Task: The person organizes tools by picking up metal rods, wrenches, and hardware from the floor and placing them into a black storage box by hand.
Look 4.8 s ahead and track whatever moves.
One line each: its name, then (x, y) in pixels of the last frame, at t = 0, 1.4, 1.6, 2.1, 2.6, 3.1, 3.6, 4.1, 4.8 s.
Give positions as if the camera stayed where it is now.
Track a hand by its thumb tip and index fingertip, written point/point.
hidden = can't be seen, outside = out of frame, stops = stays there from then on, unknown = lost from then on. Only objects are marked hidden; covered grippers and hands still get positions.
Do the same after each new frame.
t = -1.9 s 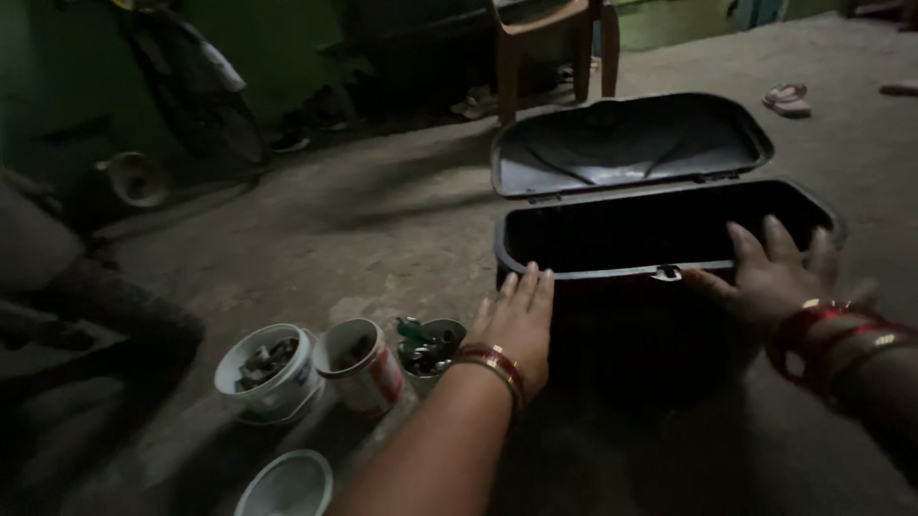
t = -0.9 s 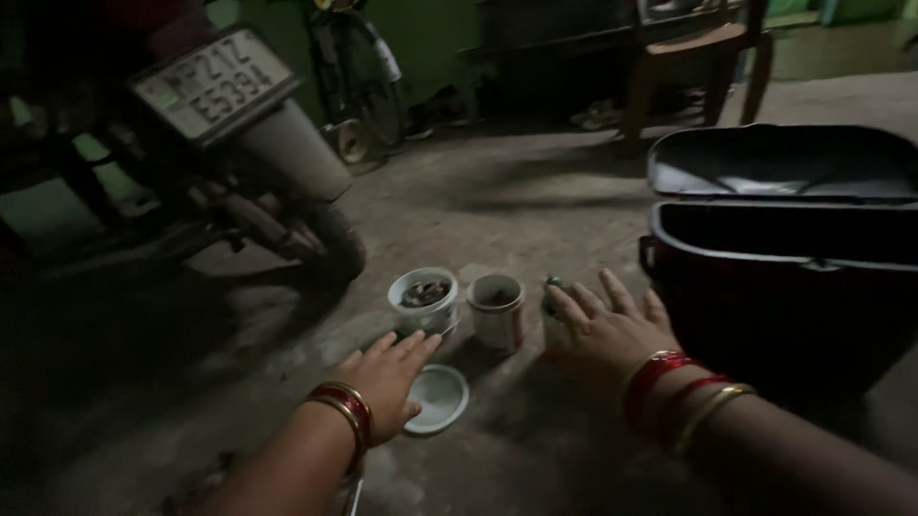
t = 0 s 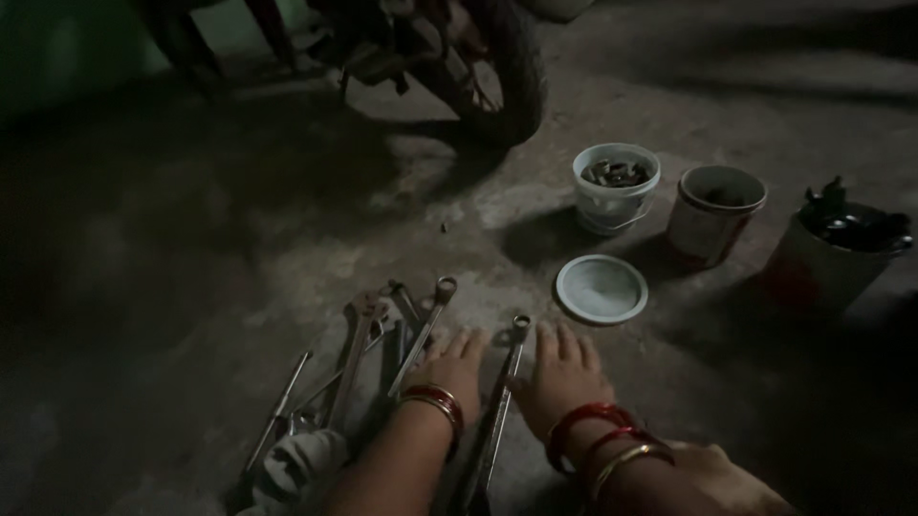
long silver ring spanner: (499, 416) (582, 342) (695, 335) outside outside outside outside outside hidden
left hand: (463, 395)/(478, 329) (560, 373)/(568, 353) (664, 357)/(672, 340) outside outside outside outside outside outside
right hand: (508, 385)/(545, 327) (616, 353)/(600, 281) (739, 347)/(729, 275) outside outside outside outside outside outside

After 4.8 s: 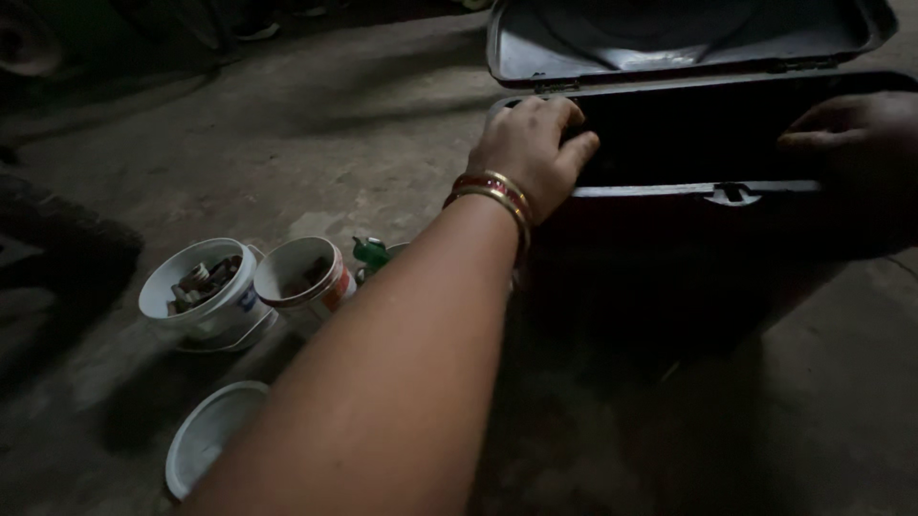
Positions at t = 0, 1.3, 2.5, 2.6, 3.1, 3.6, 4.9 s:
left hand: (590, 139)/(573, 123) outside outside outside outside outside outside
right hand: (780, 151)/(796, 155) (50, 482)/(66, 326) outside outside outside outside unknown

